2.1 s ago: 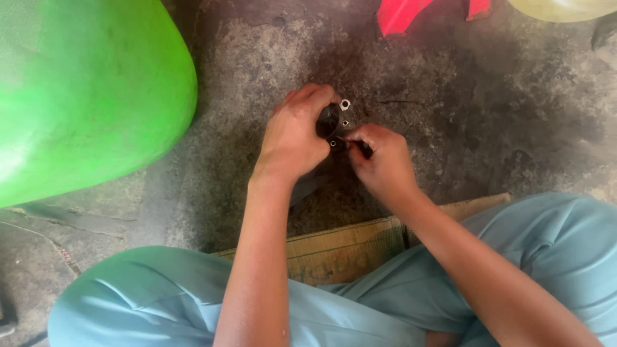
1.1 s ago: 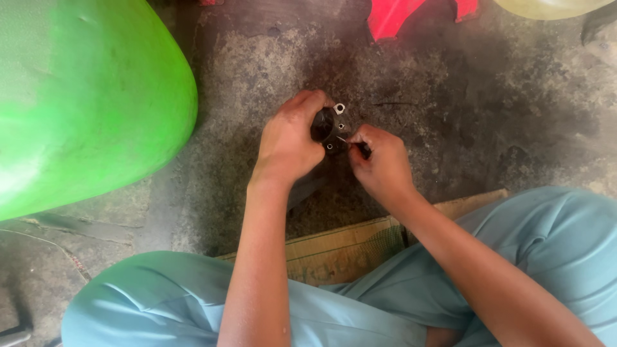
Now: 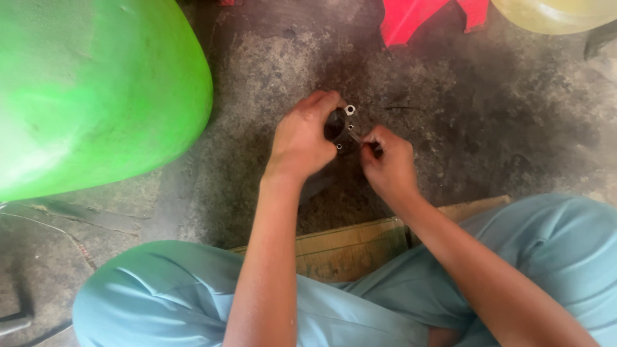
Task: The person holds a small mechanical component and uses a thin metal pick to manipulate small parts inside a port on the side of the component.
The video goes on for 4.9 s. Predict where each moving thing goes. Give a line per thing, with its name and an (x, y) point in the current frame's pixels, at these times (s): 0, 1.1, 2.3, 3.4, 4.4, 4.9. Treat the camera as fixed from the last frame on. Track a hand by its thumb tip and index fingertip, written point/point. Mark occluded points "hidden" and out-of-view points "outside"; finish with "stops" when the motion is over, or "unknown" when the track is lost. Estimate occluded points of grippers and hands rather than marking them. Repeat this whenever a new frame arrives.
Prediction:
thin metal pick: (356, 138) (354, 142) (356, 133) (353, 136) (365, 129) (362, 132)
right hand: (366, 145)/(366, 142) (364, 150)/(362, 143) (364, 150)/(364, 142) (360, 156)/(361, 147) (370, 136)/(371, 134) (369, 138)/(371, 135)

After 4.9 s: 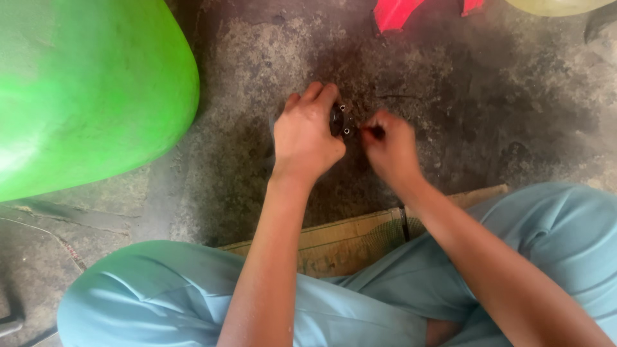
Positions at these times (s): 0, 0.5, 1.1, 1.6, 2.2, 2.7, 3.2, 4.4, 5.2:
black cylindrical motor component with metal flange: (339, 120) (339, 122) (331, 107) stops
left hand: (325, 135)/(333, 101) (324, 132)/(334, 104) (324, 128)/(325, 70) (340, 123)/(329, 80) (341, 117)/(327, 80) (339, 120)/(326, 84) (338, 119)/(327, 84) stops

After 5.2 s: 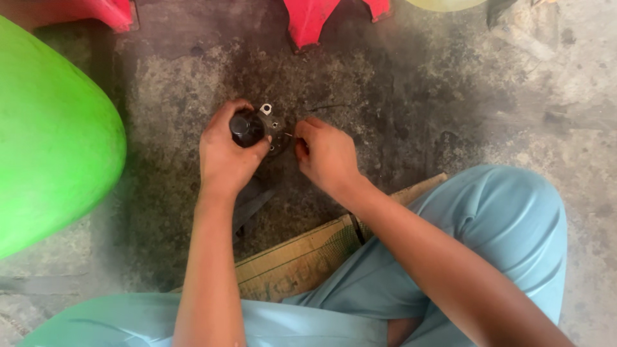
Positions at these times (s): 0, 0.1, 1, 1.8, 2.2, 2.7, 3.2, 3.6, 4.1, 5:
left hand: (266, 138)/(248, 108) (265, 140)/(247, 110) (267, 136)/(248, 104) (269, 136)/(249, 105) (267, 133)/(246, 101) (267, 132)/(248, 102) (265, 133)/(246, 101) (265, 132)/(245, 101) (267, 132)/(244, 93) (268, 128)/(245, 104)
right hand: (302, 145)/(299, 138) (302, 145)/(300, 139) (302, 141)/(299, 135) (304, 147)/(300, 138) (301, 150)/(298, 141) (299, 149)/(299, 145) (306, 148)/(298, 144) (304, 153)/(295, 148) (296, 150)/(290, 148) (293, 147)/(293, 144)

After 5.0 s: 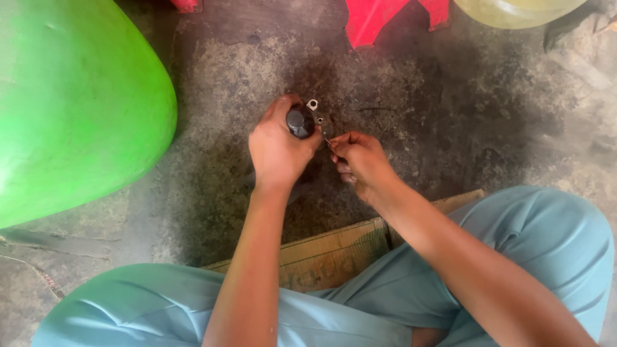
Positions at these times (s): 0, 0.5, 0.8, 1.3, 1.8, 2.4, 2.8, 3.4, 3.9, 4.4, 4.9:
thin metal pick: (328, 142) (331, 144) (328, 142) (328, 138) (331, 140) (331, 130) (334, 136) (336, 138) (335, 134) (335, 135) (331, 123)
left hand: (315, 127)/(298, 101) (316, 128)/(298, 100) (316, 128)/(298, 101) (316, 128)/(296, 101) (318, 135)/(303, 104) (321, 139)/(301, 103) (322, 147)/(306, 109) (322, 139)/(304, 110) (327, 138)/(306, 106) (326, 139)/(304, 112) (324, 130)/(302, 103)
right hand: (333, 147)/(334, 144) (339, 149)/(337, 144) (337, 151)/(334, 146) (335, 146)/(336, 144) (338, 148)/(339, 144) (342, 144)/(343, 139) (344, 144)/(341, 139) (350, 144)/(344, 138) (351, 137)/(343, 132) (351, 139)/(345, 134) (348, 144)/(343, 139)

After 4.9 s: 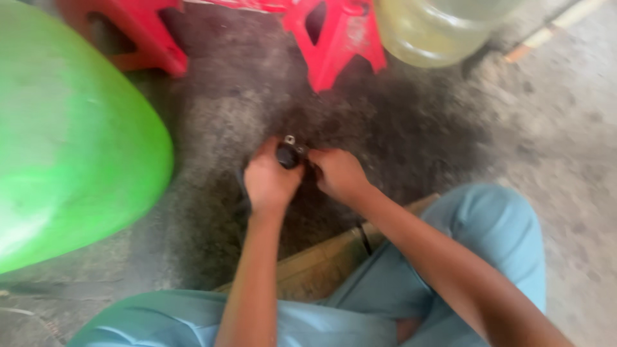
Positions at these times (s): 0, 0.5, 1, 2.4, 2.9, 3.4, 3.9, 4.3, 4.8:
black cylindrical motor component with metal flange: (289, 155) (288, 155) (289, 154) (285, 154) (287, 155) (293, 128) (277, 152) (272, 149) (271, 151)
thin metal pick: (307, 154) (308, 154) (309, 154) (307, 154) (318, 142) (334, 111) (338, 112) (311, 142) (302, 156)
left hand: (301, 159)/(280, 140) (300, 164)/(280, 143) (301, 161)/(284, 143) (297, 160)/(278, 139) (297, 159)/(278, 138) (297, 173)/(306, 140) (289, 155)/(269, 134) (286, 154)/(260, 132) (285, 159)/(262, 135)
right hand: (323, 170)/(318, 166) (318, 166)/(314, 161) (317, 161)/(315, 157) (314, 156)/(314, 154) (325, 142)/(324, 139) (340, 114)/(345, 116) (344, 115)/(347, 115) (322, 151)/(316, 140) (311, 159)/(307, 152)

